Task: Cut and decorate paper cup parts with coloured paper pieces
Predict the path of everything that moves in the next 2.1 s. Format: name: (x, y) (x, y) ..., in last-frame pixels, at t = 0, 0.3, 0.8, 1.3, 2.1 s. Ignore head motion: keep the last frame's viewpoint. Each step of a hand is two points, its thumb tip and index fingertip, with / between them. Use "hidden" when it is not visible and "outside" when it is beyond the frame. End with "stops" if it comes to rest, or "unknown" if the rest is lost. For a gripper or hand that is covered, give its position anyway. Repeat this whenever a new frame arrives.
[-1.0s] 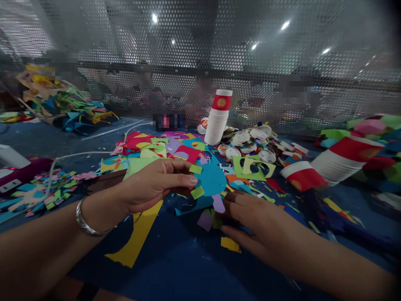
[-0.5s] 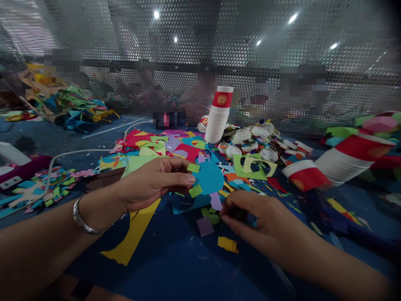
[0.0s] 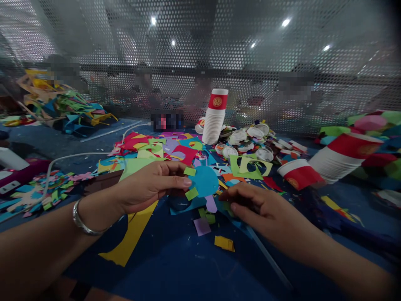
paper cup base turtle with blue shell: (204, 181) (209, 191) (211, 190) (215, 191) (218, 196)
small green paper piece: (225, 203) (231, 202) (234, 191) (234, 185) (233, 186)
left hand: (195, 183)/(194, 174) (199, 194)/(199, 182) (209, 206)/(206, 193) (216, 211)/(209, 189) (217, 217)/(209, 193)
right hand: (230, 205)/(223, 206) (233, 200)/(231, 204) (237, 189)/(237, 187) (236, 185)/(236, 184) (233, 185)/(237, 190)

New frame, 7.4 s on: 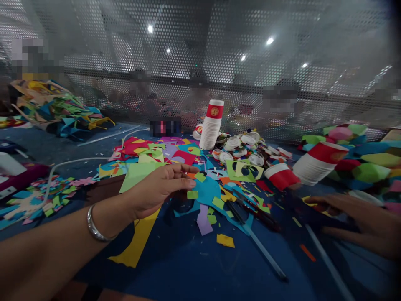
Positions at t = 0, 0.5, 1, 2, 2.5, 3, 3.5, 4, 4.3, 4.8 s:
paper cup base turtle with blue shell: (207, 191) (203, 181) (206, 179) (204, 179) (206, 186) (209, 190) (215, 206) (217, 210) stops
small green paper piece: (218, 202) (214, 189) (217, 187) (215, 187) (217, 195) (221, 200) (229, 214) (232, 214) stops
small green paper piece: (212, 219) (212, 219) (215, 217) (220, 213) (226, 211) (231, 206) (232, 194) (233, 194) (232, 195) (231, 196)
dark blue glue gun: (316, 217) (331, 227) stops
left hand: (199, 182)/(199, 173) (195, 174)/(193, 165) (198, 173)/(195, 166) (194, 173)/(192, 164) (196, 179)/(194, 169) (200, 185)/(196, 172) (209, 208)/(209, 191) (212, 218)/(208, 198) (212, 218)/(209, 199) (214, 222)/(209, 200)
right hand: (311, 206)/(310, 198) (220, 220)/(217, 218) (214, 220)/(216, 221) (223, 213)/(214, 211) (227, 211)/(223, 209) (228, 205)/(228, 207) (229, 192)/(226, 189) (231, 192)/(226, 184) (232, 193)/(229, 191) (231, 194)/(229, 193)

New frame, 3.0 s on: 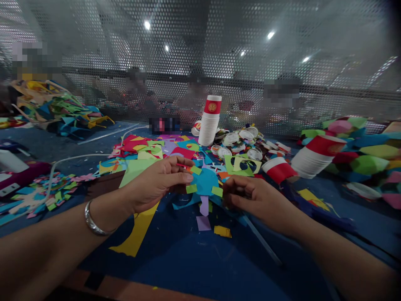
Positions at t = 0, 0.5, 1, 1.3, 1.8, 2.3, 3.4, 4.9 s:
paper cup base turtle with blue shell: (206, 182) (212, 198) (214, 201) (214, 202) (215, 202) (218, 207) (220, 208) (211, 173)
small green paper piece: (217, 191) (225, 204) (228, 205) (228, 206) (230, 205) (233, 205) (235, 206) hidden
small green paper piece: (227, 197) (228, 185) (229, 185) (228, 186) (226, 187) (222, 189) (220, 189) hidden
left hand: (197, 177)/(193, 166) (205, 199)/(206, 184) (208, 208)/(205, 190) (208, 208)/(206, 191) (210, 212)/(206, 192) (215, 218)/(206, 199) (216, 224)/(205, 200) (194, 180)/(199, 173)
right hand: (224, 197)/(225, 199) (225, 184)/(222, 181) (227, 184)/(223, 177) (228, 185)/(226, 183) (227, 185)/(225, 184) (222, 187)/(223, 185) (220, 187)/(218, 182) (235, 169)/(227, 176)

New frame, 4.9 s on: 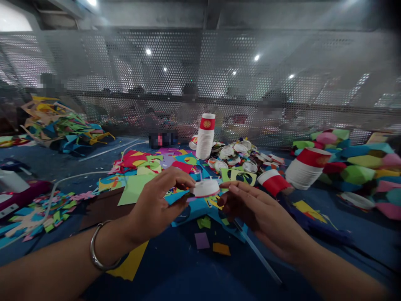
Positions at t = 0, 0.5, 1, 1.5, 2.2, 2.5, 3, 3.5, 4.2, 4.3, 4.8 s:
paper cup base turtle with blue shell: (207, 189) (217, 208) (212, 215) (211, 231) (191, 222) (189, 221) (189, 232) stops
clear pen with black tip: (256, 252) (256, 252) (256, 252) (256, 252) (256, 252) (256, 252) (256, 252) (256, 252) (246, 197) (241, 197) (228, 200)
left hand: (191, 195)/(195, 189) (196, 199)/(203, 184) (210, 213)/(202, 214) (210, 216)/(206, 202) (191, 216)/(188, 210) (193, 237)/(195, 212) (195, 255)/(196, 216) (193, 258)/(196, 218) (192, 260)/(192, 217) (192, 259)/(191, 218) (191, 255)/(191, 220)
right hand: (229, 184)/(223, 191) (224, 195)/(221, 190) (216, 202)/(215, 194) (214, 213)/(212, 204) (237, 222)/(231, 227) (243, 224)/(234, 229) (252, 230)/(242, 242) (256, 239)/(238, 244) (233, 213)/(233, 216) (231, 212)/(230, 215) (216, 214)/(214, 218)

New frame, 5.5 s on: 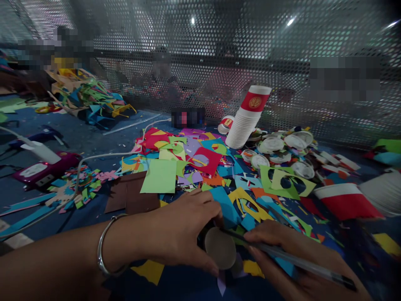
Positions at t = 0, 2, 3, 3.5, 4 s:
clear pen with black tip: (291, 260) (295, 275) hidden hidden (289, 263)
right hand: (257, 249)/(247, 239) (260, 257)/(253, 249) unknown

